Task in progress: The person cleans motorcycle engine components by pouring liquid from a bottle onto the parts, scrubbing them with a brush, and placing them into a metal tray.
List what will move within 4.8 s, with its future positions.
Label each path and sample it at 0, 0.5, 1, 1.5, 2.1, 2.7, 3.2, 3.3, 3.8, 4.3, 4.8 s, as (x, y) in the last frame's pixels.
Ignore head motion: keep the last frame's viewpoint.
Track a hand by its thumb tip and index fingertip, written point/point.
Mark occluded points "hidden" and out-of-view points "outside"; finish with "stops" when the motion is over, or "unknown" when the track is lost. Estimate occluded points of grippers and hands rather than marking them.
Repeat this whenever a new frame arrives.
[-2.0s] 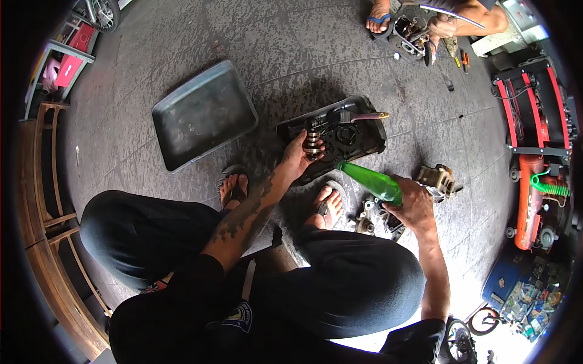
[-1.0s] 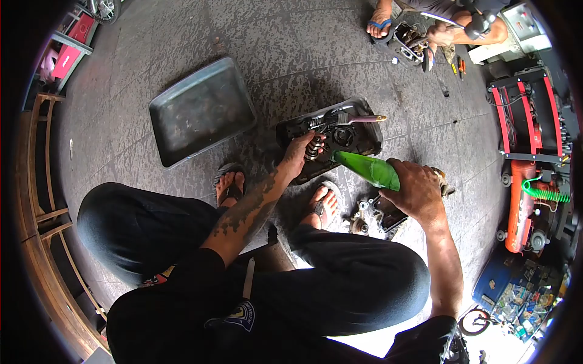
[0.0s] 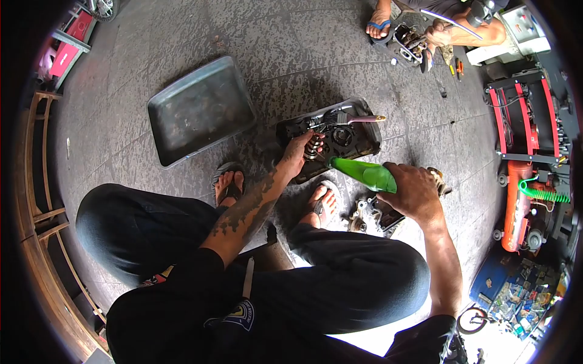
left hand: (310, 130)/(322, 137) (309, 130)/(320, 135) (308, 131)/(320, 139) (311, 137)/(319, 141) (321, 139)/(315, 132) (324, 151)/(318, 133) (325, 153)/(319, 135) (324, 150)/(317, 133) (325, 152)/(319, 136) (320, 148)/(318, 135) (319, 151)/(320, 138)

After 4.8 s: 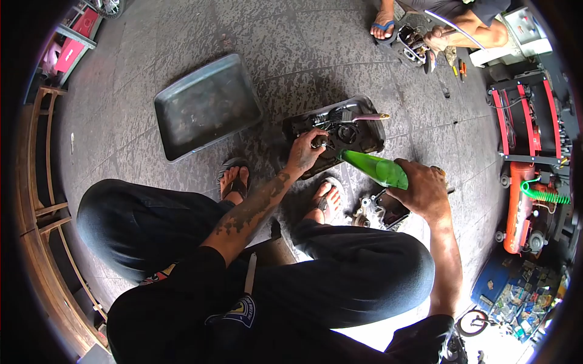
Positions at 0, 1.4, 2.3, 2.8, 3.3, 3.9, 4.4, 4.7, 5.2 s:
green plastic bottle: (378, 169) (374, 170) (361, 174) (394, 166) stops
pink-handled paintbrush: (361, 116) (361, 116) (361, 116) (361, 116) (361, 116) (364, 120) (358, 129) (368, 139) (356, 133)
left hand: (324, 148)/(326, 134) (319, 137)/(327, 144) (321, 144)/(321, 134) (327, 144)/(329, 130) (323, 135)/(322, 125) (322, 142)/(324, 133) stops
right hand: (394, 191)/(399, 165) (388, 191)/(394, 164) (360, 195)/(373, 173) (375, 163)/(397, 167) (376, 165)/(394, 172) (364, 118)/(368, 118) (355, 126)/(357, 123) (364, 134)/(365, 130) (364, 130)/(364, 129)

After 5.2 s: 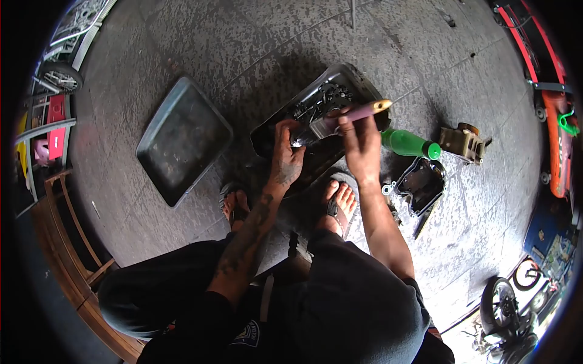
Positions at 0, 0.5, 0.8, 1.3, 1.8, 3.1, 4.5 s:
pink-handled paintbrush: (342, 120) (356, 111) (355, 112) (339, 123) (360, 121) (341, 129) (346, 106)
left hand: (302, 142)/(300, 127) (302, 142)/(302, 127) (301, 143)/(301, 127) (302, 145)/(299, 127) (303, 143)/(300, 126) (304, 137)/(301, 121) (310, 148)/(283, 108)
right hand: (347, 116)/(349, 113) (349, 112)/(353, 109) (348, 112)/(352, 108) (339, 122)/(343, 115) (347, 127)/(350, 119) (343, 128)/(346, 120) (344, 104)/(346, 95)

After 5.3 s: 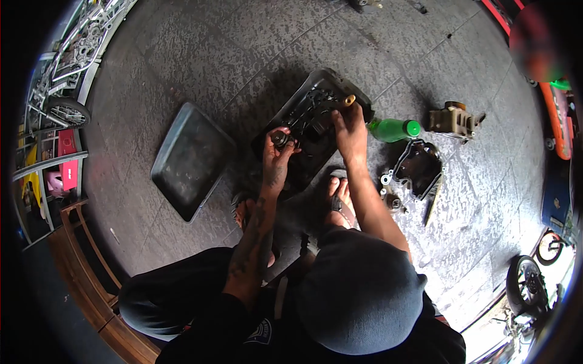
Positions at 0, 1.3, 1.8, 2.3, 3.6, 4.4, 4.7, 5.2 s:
metal camshaft: (281, 140) (294, 144) (296, 145) (296, 146) (296, 148) (295, 147) (296, 147) (295, 141)
green plastic bottle: (393, 130) (352, 149) (350, 147) (352, 150) (353, 150) (360, 157) (360, 158) (359, 169)
left hand: (291, 141)/(288, 130) (288, 135)/(300, 130) (289, 136)/(302, 132) (286, 136)/(303, 130) (286, 136)/(302, 130) (285, 136)/(301, 130) (284, 137)/(301, 131) (305, 141)/(302, 130)
right hand: (337, 114)/(346, 104) (373, 173)/(366, 132) (374, 171)/(367, 131) (374, 174)/(365, 134) (375, 175)/(370, 137) (379, 179)/(377, 146) (377, 180)/(378, 149) (373, 193)/(373, 158)

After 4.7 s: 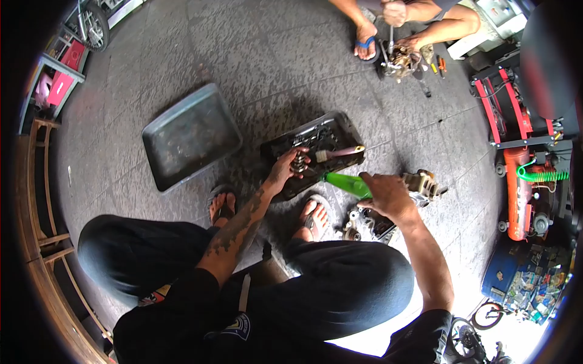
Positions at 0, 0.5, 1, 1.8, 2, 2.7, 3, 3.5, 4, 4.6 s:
metal camshaft: (298, 162) (298, 157) (300, 161) (300, 163) (301, 160) (295, 156) (300, 155) (291, 148) (293, 152) (294, 156)
green plastic bottle: (352, 185) (347, 193) (354, 189) (353, 185) (351, 184) (341, 189) (352, 190) (340, 191) (339, 191) (334, 192)
left hand: (294, 150)/(307, 151) (307, 160)/(307, 151) (308, 166)/(309, 152) (306, 168)/(311, 154) (306, 168)/(309, 154) (297, 148)/(299, 142) (307, 158)/(305, 148) (300, 151)/(296, 147) (303, 154)/(297, 148) (305, 161)/(299, 149)
right hand: (360, 205)/(367, 182) (353, 214)/(359, 189) (361, 210)/(370, 187) (361, 208)/(369, 183) (358, 206)/(367, 182) (347, 212)/(357, 187) (341, 205)/(359, 185) (338, 215)/(352, 190) stops

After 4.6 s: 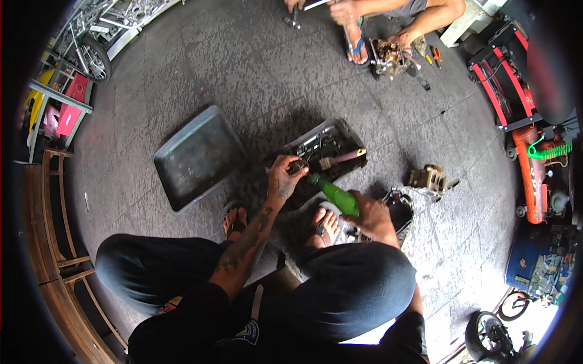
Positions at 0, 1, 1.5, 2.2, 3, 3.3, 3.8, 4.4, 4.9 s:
metal camshaft: (296, 167) (300, 168) (300, 169) (235, 132) (218, 129) (219, 124) (216, 123) (228, 116) (228, 116)
green plastic bottle: (338, 197) (381, 175) stops
left hand: (307, 170)/(300, 159) (308, 171)/(300, 162) (309, 173)/(301, 164) (227, 120)/(229, 129) (221, 119)/(214, 126) (220, 114)/(214, 122) (210, 118)/(207, 124) (315, 155)/(318, 144) (331, 153)/(330, 144)
right hand: (345, 219)/(352, 194) (369, 174)/(391, 172) (368, 184)/(394, 181) (348, 226)/(355, 212) (337, 219)/(341, 211) (338, 220)/(341, 213) (338, 221)/(339, 215) (358, 195)/(363, 190) (356, 193)/(360, 187)

